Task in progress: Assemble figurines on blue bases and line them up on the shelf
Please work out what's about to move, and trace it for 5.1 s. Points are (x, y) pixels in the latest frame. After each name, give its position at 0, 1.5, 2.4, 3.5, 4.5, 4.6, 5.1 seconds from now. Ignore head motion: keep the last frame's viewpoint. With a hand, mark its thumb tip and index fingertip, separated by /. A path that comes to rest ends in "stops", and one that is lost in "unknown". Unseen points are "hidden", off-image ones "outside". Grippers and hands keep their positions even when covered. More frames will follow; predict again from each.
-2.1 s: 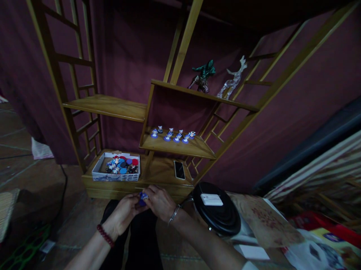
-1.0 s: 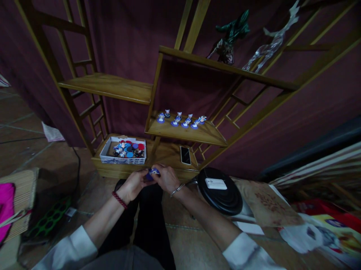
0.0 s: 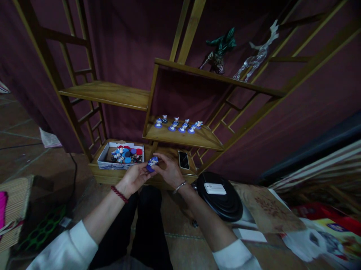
small figurine on a dark blue base: (152, 164) (163, 133) (159, 128) stops
left hand: (149, 164)/(152, 162) (161, 148)/(164, 141) (158, 141)/(161, 134) stops
right hand: (154, 166)/(153, 155) (163, 132)/(163, 127) (159, 129)/(159, 123) (166, 123)/(162, 131) stops

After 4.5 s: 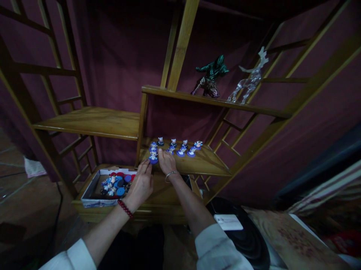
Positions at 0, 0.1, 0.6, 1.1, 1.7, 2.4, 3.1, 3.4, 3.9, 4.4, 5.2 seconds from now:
right hand: (160, 149)/(156, 156) (160, 149)/(156, 156) (159, 149)/(156, 157) (159, 150)/(155, 158) (159, 152)/(157, 157) (155, 156)/(155, 152) (153, 157)/(153, 153) (152, 157)/(153, 153) (153, 155)/(154, 152) (152, 155)/(153, 155) (169, 157)/(168, 153)

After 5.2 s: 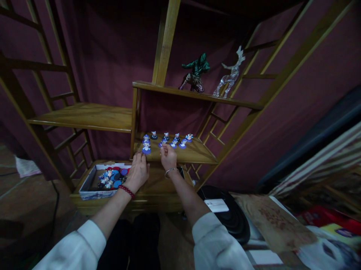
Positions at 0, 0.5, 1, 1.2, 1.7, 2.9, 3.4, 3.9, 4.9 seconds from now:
left hand: (148, 164)/(148, 154) (147, 166)/(148, 156) (147, 166)/(147, 155) (146, 166)/(149, 156) (146, 166)/(148, 155) (143, 172)/(147, 156) (142, 176)/(145, 162) (122, 194)/(126, 184) (110, 201)/(114, 186)
right hand: (162, 148)/(161, 145) (162, 148)/(166, 143) (160, 146)/(163, 141) (159, 146)/(162, 141) (158, 144)/(162, 140) (161, 158)/(155, 154) (149, 171)/(148, 160) (126, 189)/(122, 184) (120, 184)/(120, 187)

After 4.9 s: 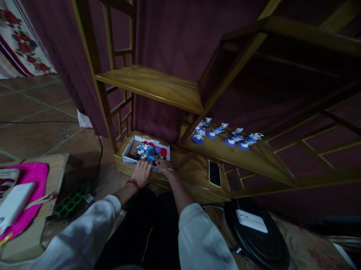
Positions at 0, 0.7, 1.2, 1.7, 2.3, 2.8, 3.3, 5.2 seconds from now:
left hand: (148, 176)/(152, 164) (156, 158)/(159, 156) (162, 154)/(163, 151) (159, 152)/(161, 151) (155, 156)/(157, 153) (144, 161)/(145, 157) (146, 162)/(149, 159) (147, 159)/(147, 156)
right hand: (157, 163)/(155, 165) (155, 161)/(155, 161) (159, 163)/(157, 164) (158, 163)/(157, 164) (158, 161)/(157, 162) (157, 161)/(155, 163) (155, 162)/(154, 158) (153, 157)/(152, 151)

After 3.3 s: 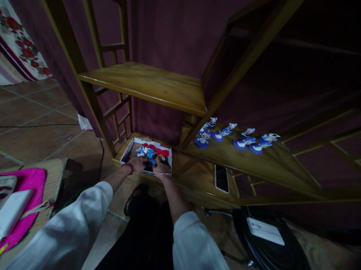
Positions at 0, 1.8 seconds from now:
right hand: (155, 166)/(155, 162) (153, 161)/(152, 154)

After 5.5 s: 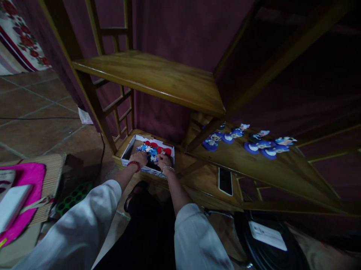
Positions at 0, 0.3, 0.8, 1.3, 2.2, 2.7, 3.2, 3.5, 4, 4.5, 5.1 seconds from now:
small white figurine: hidden hidden hidden hidden hidden hidden (149, 148) (148, 148) (154, 151) (162, 156) (163, 155)
left hand: (145, 158)/(146, 157) (145, 158)/(144, 157) (147, 158)/(148, 157) (149, 158)/(149, 155) (147, 159)/(149, 156) (147, 159)/(147, 157) (146, 156)/(145, 157) (147, 154)/(145, 156) (146, 156)/(148, 155) (146, 157)/(148, 156) (143, 153)/(145, 147)
right hand: (158, 156)/(155, 156) (157, 158)/(154, 156) (156, 160)/(153, 156) (155, 159)/(156, 156) (157, 159)/(155, 154) (157, 159)/(155, 155) (151, 151)/(151, 145) (150, 151)/(148, 145) (155, 152)/(154, 151) (163, 159)/(164, 154) (164, 158)/(165, 154)

